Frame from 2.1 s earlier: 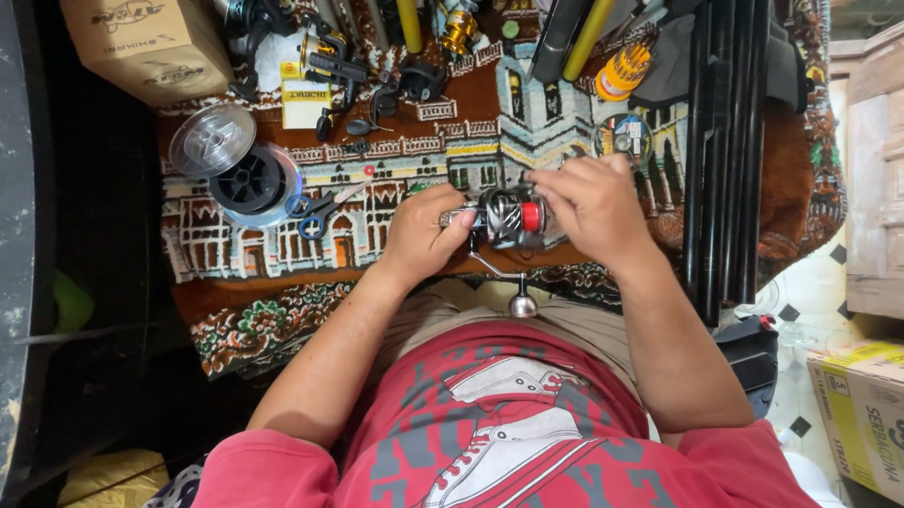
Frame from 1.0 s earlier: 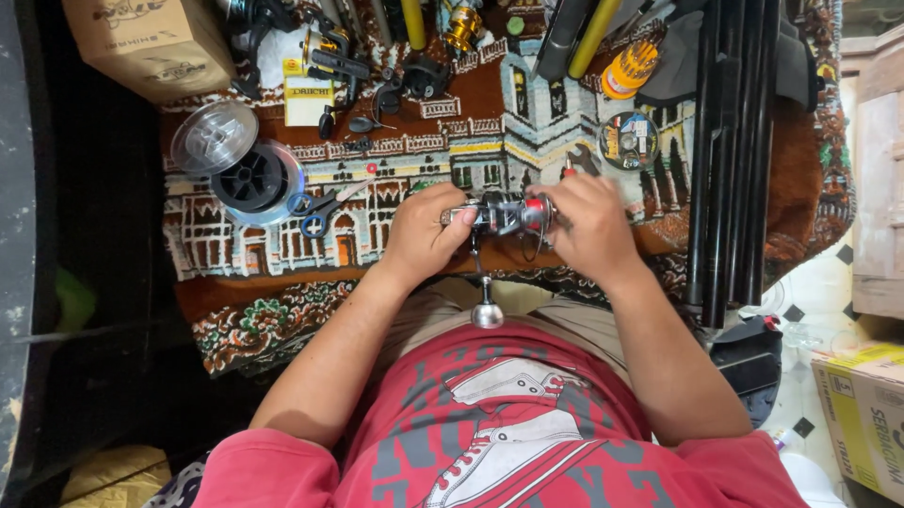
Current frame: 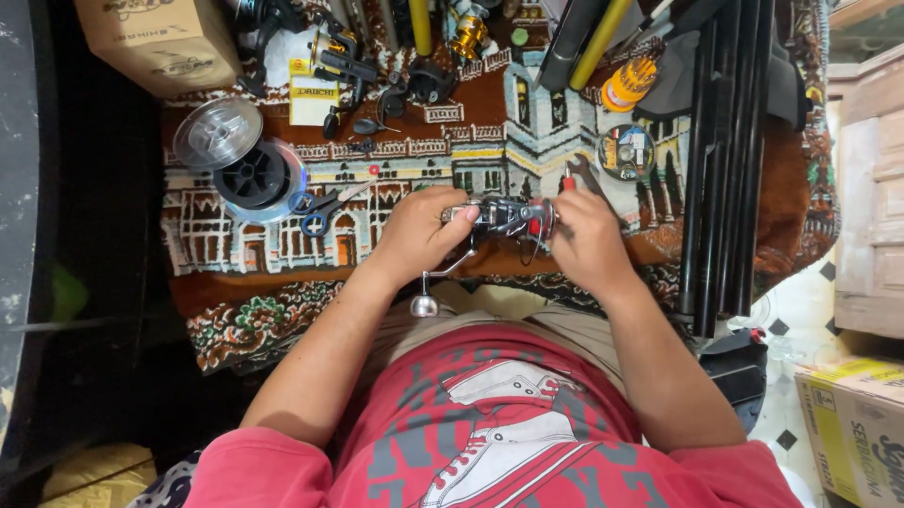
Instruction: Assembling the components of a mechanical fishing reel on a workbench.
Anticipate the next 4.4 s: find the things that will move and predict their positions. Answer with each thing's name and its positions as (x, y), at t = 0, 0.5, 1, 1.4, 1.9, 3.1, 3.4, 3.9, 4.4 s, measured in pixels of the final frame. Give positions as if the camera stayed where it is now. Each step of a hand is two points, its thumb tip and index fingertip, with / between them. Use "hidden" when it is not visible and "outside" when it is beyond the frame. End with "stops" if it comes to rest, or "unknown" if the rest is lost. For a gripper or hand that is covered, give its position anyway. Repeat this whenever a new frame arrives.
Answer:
left hand: (475, 209)/(460, 224) (476, 220)/(483, 218) (481, 222)/(474, 239) stops
right hand: (542, 211)/(535, 221) (533, 266)/(545, 259) (548, 185)/(540, 183) (530, 259)/(543, 254) (549, 181)/(549, 181) (558, 173)/(548, 173) (556, 194)/(541, 191) (531, 262)/(541, 256) (559, 183)/(552, 180)

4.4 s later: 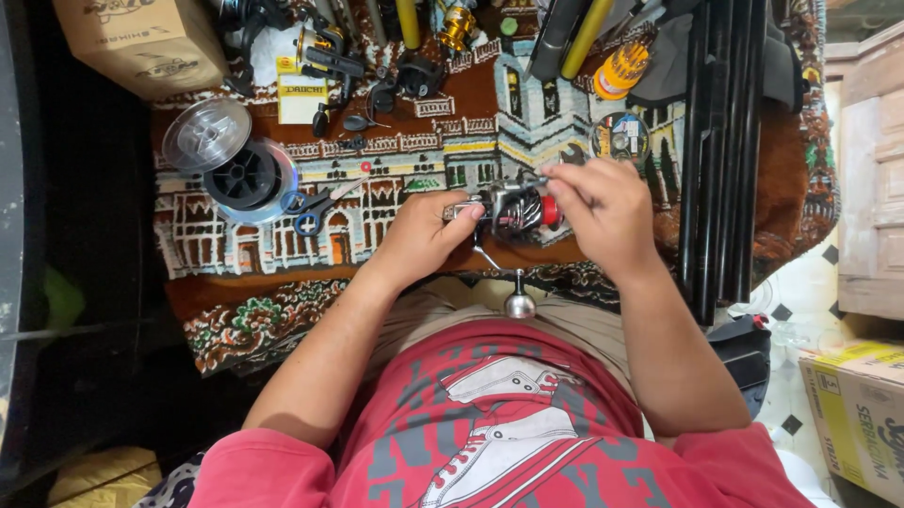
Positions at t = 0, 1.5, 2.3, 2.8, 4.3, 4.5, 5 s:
right hand: (550, 175)/(543, 172) (556, 202)/(549, 197) (526, 249)/(538, 244) (552, 172)/(547, 172) (533, 228)/(543, 235) (532, 251)/(544, 246) (550, 175)/(543, 168)

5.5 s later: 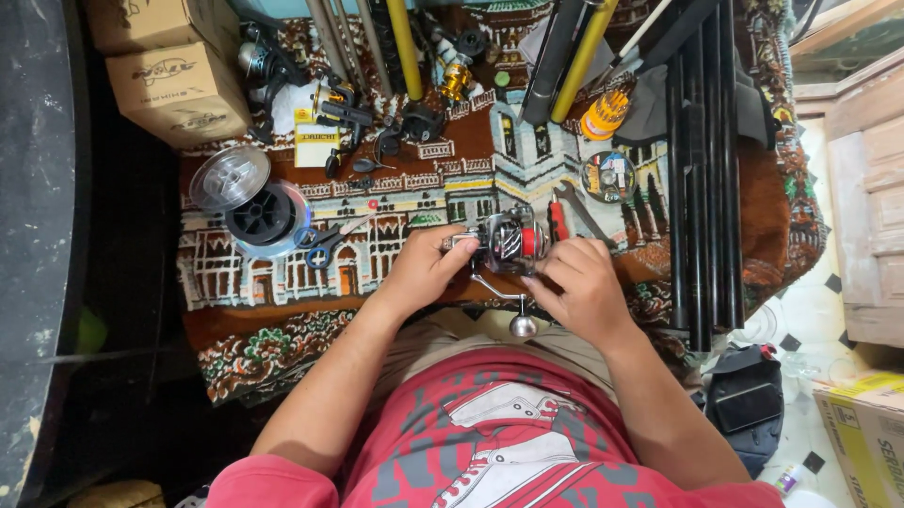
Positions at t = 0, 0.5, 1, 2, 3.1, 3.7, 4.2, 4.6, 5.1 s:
right hand: (521, 277)/(535, 272) (531, 214)/(531, 203) (522, 266)/(537, 265) (538, 217)/(528, 213) (538, 211)/(534, 202) (523, 272)/(534, 267) (540, 213)/(536, 201) (524, 258)/(541, 257) (545, 245)/(546, 238)

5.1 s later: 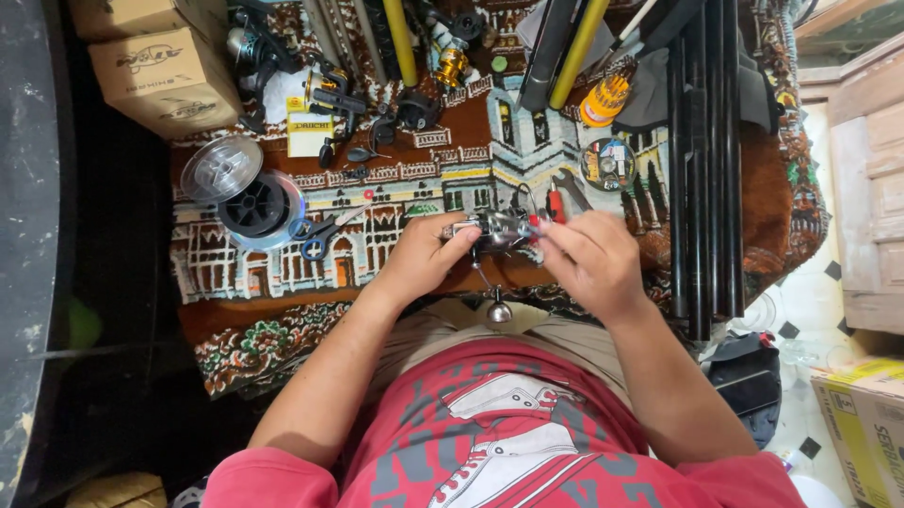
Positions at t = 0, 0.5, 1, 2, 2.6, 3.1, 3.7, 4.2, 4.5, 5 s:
right hand: (544, 234)/(545, 226) (533, 224)/(522, 215) (537, 257)/(546, 248) (527, 242)/(535, 241) (546, 220)/(545, 209) (539, 235)/(546, 228) (537, 256)/(540, 241) (543, 197)/(532, 196) (541, 233)/(540, 231) (528, 267)/(543, 263)

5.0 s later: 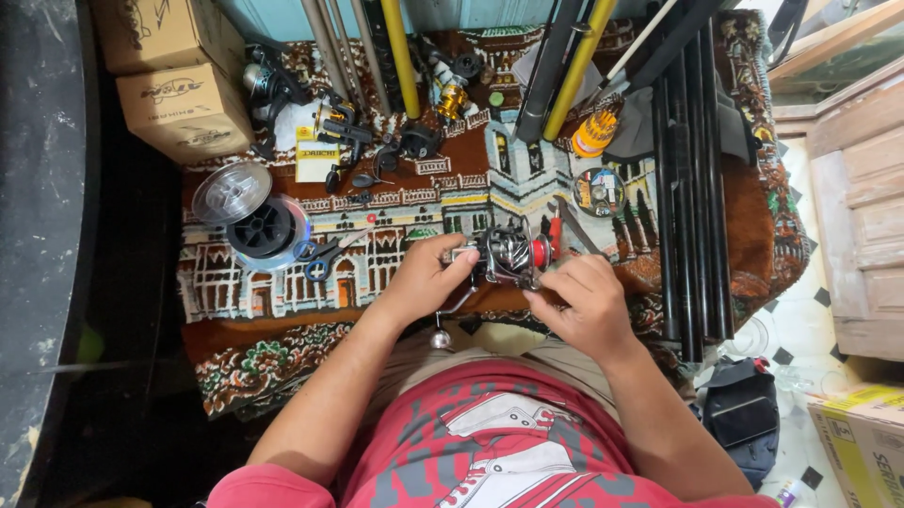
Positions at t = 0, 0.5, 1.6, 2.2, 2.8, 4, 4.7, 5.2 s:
silver spinning reel with red spool: (504, 254) (494, 248) (480, 249) (485, 226) (488, 214) stops
left hand: (474, 257)/(471, 264) (473, 252)/(453, 255) (453, 251)/(450, 249) (473, 239)/(466, 224) (456, 213)/(455, 240) (456, 216)/(465, 230) stops
right hand: (525, 287)/(539, 284) (528, 247)/(531, 234) (513, 257)/(517, 236) (523, 230)/(524, 209) (516, 209)/(511, 175) (517, 189)/(513, 180) (506, 255)/(519, 249) (519, 195)/(518, 186)

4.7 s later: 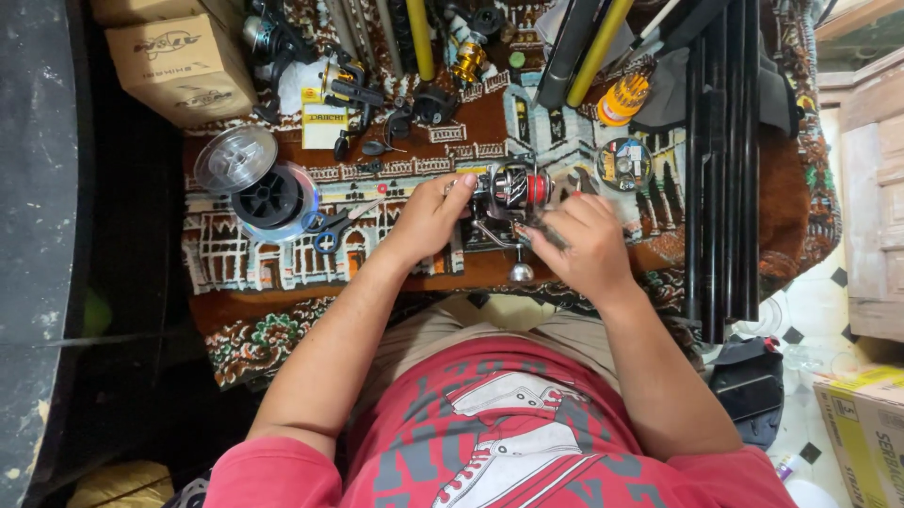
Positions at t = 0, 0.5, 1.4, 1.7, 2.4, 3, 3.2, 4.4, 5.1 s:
right hand: (525, 230)/(540, 223) (543, 165)/(542, 155) (545, 202)/(549, 189) (542, 156)/(537, 150) (541, 213)/(548, 199) (536, 183)/(529, 176) (524, 215)/(541, 211) (530, 197)/(534, 195) (541, 156)/(536, 147)

